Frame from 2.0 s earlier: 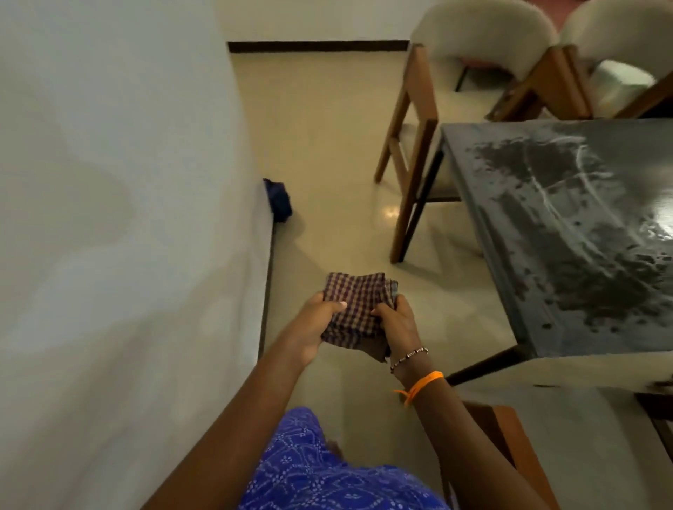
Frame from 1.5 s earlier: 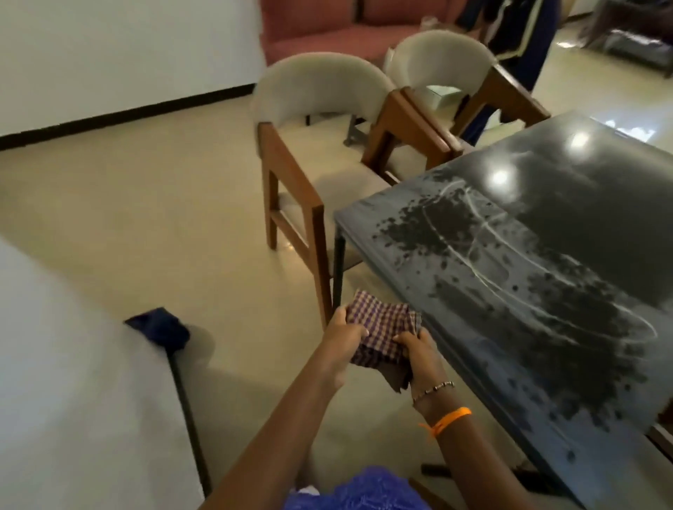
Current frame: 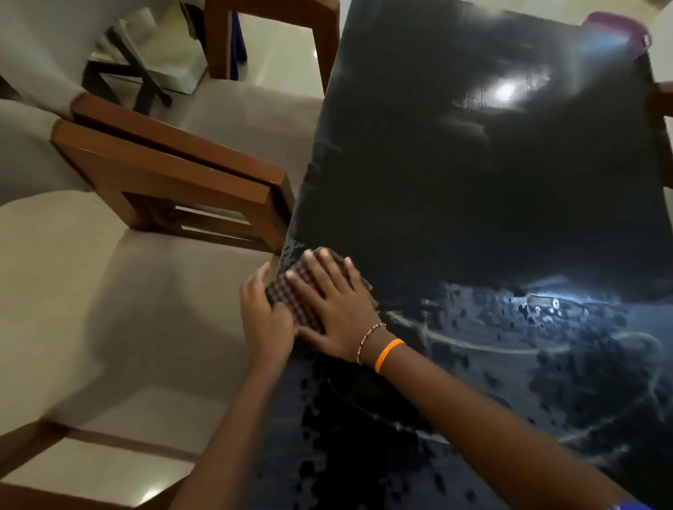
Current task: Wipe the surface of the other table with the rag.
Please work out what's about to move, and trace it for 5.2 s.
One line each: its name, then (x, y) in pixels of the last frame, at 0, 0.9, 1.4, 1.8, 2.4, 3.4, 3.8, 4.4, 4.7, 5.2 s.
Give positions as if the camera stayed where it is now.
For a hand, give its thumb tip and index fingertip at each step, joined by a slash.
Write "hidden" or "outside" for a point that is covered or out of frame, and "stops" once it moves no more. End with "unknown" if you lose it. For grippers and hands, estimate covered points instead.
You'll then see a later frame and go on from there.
checkered rag: (313, 289) (339, 153) (526, 217) (356, 208) (527, 274) (624, 328) (636, 322) (646, 303) (665, 273) (657, 219)
left hand: (276, 300)/(269, 262) (302, 282)/(296, 243) (328, 291)/(314, 250) (301, 296)/(292, 245) (379, 359)/(346, 292) (513, 399)/(506, 350) (537, 409)/(519, 347) (603, 413)/(590, 348) (603, 400)/(592, 339) (595, 399)/(583, 337)
right hand: (292, 323)/(293, 270) (317, 159)/(316, 126) (502, 213)/(525, 191) (324, 214)/(336, 180) (497, 276)/(518, 249) (595, 339)/(600, 303) (600, 316)/(624, 290) (620, 315)/(617, 277) (638, 275)/(649, 244) (632, 222)/(647, 196)

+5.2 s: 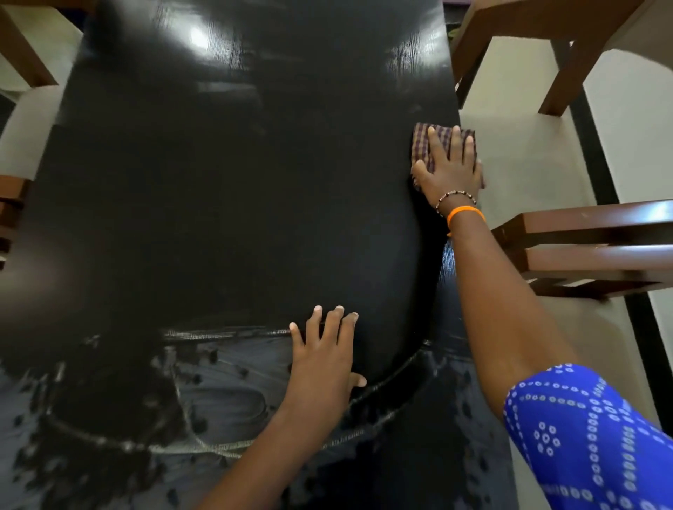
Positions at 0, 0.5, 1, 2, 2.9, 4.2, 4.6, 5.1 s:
checkered rag: (445, 154) (465, 317) (347, 351) (4, 344) (189, 416) outside outside outside
left hand: (364, 366)/(351, 302) (353, 391)/(334, 326) (241, 433)/(213, 365) outside outside outside outside outside
right hand: (420, 163)/(435, 131) (438, 333)/(456, 290) (305, 361)/(333, 309) outside (143, 430)/(184, 366) outside outside/(38, 499) outside/(104, 493)

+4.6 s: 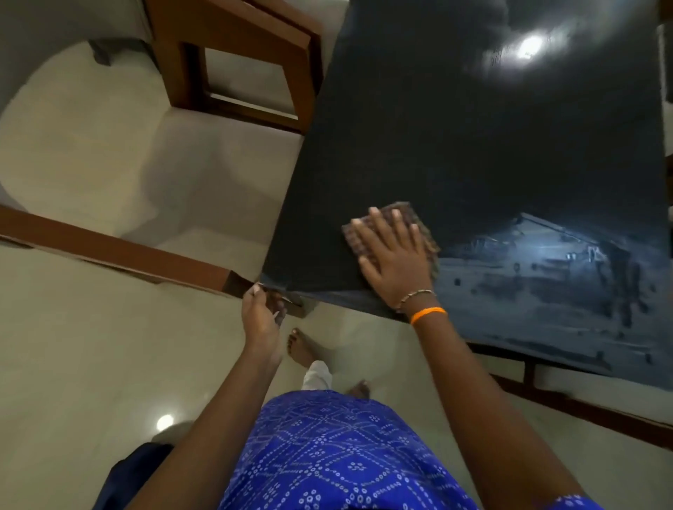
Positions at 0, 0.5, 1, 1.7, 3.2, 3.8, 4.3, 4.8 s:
checkered rag: (390, 237) (421, 265) (291, 266) (538, 332) (503, 280) (646, 305) (469, 205) (534, 205)
left hand: (261, 287)/(270, 283) (259, 287)/(264, 284) (267, 317)/(279, 307) (369, 324)/(375, 316) (446, 351)/(451, 323) (449, 323)/(458, 295) (403, 297)/(414, 272) (450, 271)/(458, 246)
right hand: (363, 258)/(359, 221) (382, 268)/(400, 230) (270, 307)/(249, 276) (510, 363)/(505, 311) (459, 287)/(464, 251) (611, 287)/(632, 263) (428, 203)/(442, 172) (500, 210)/(502, 180)

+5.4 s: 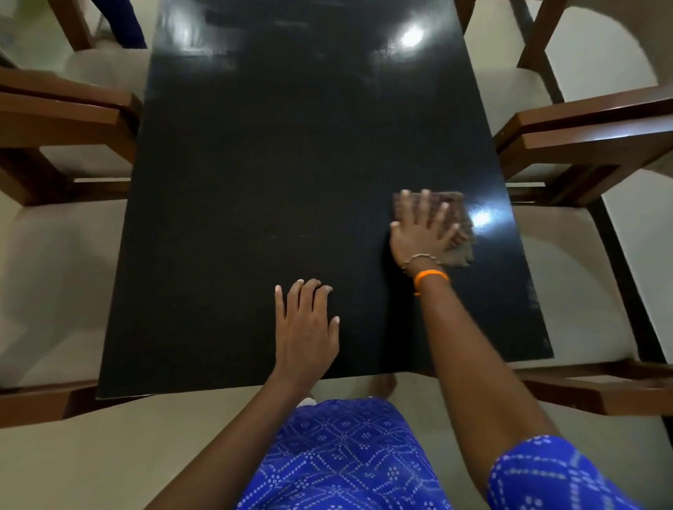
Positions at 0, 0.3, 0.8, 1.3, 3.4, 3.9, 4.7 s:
checkered rag: (432, 225) (409, 216) (493, 164) (522, 270) outside (213, 320) (523, 312)
left hand: (334, 321)/(326, 290) (395, 317)/(391, 288) (441, 303)/(431, 277) (446, 307)/(434, 274) (122, 481)/(129, 468) (238, 423)/(257, 417) (325, 393)/(341, 383)
right hand: (397, 224)/(410, 191) (382, 234)/(376, 202) (477, 177)/(482, 148) (508, 282)/(522, 251) outside (187, 353)/(175, 313) (492, 315)/(512, 286)

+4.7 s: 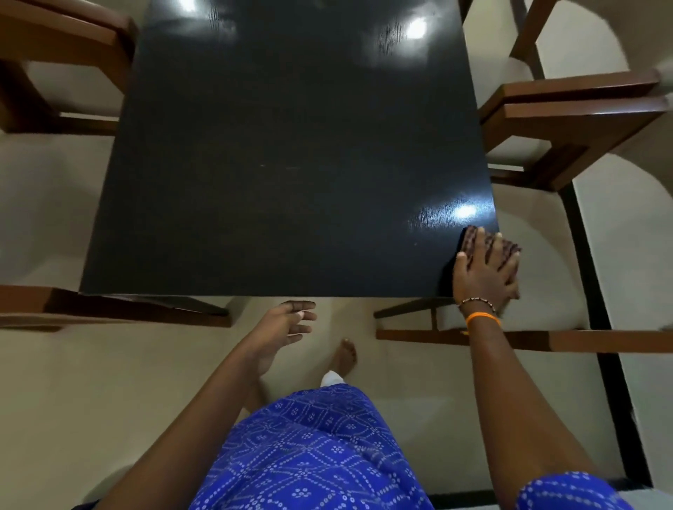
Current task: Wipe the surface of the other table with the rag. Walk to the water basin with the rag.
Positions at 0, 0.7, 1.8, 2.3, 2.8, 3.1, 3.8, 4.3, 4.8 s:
checkered rag: (488, 254) (136, 271) (483, 279) (558, 338) outside outside outside outside outside
left hand: (301, 310)/(317, 304) (154, 354)/(161, 343) (413, 324)/(427, 310) (558, 333)/(563, 324) outside outside outside outside outside
right hand: (461, 256)/(481, 232) (115, 309)/(82, 274) (479, 302)/(455, 272) (571, 332)/(580, 317) outside outside outside outside outside

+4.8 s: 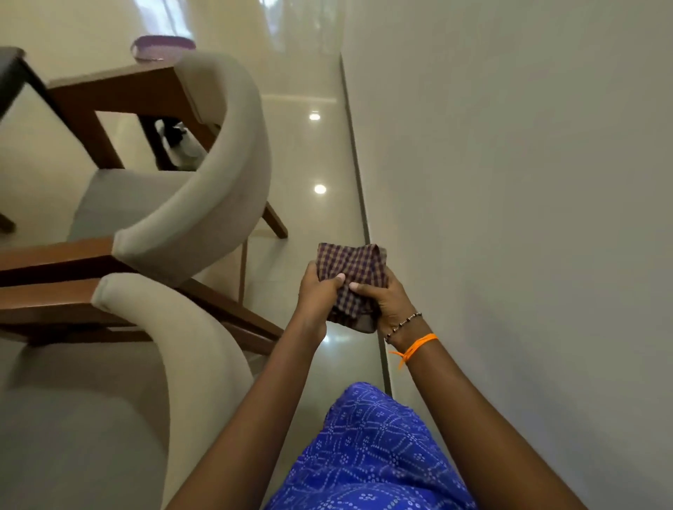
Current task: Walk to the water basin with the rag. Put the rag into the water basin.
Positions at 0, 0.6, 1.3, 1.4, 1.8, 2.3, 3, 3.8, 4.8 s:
checkered rag: (351, 282) (332, 126) (301, 16) (292, 9) outside outside outside outside (122, 16)
left hand: (339, 273)/(330, 257) (323, 116)/(318, 115) (292, 2)/(287, 4) outside outside outside outside outside (114, 4)/(128, 15)
right hand: (348, 290)/(356, 267) (330, 127)/(334, 120) (301, 17)/(303, 20) (291, 8)/(292, 12) outside outside outside outside (116, 22)/(128, 27)

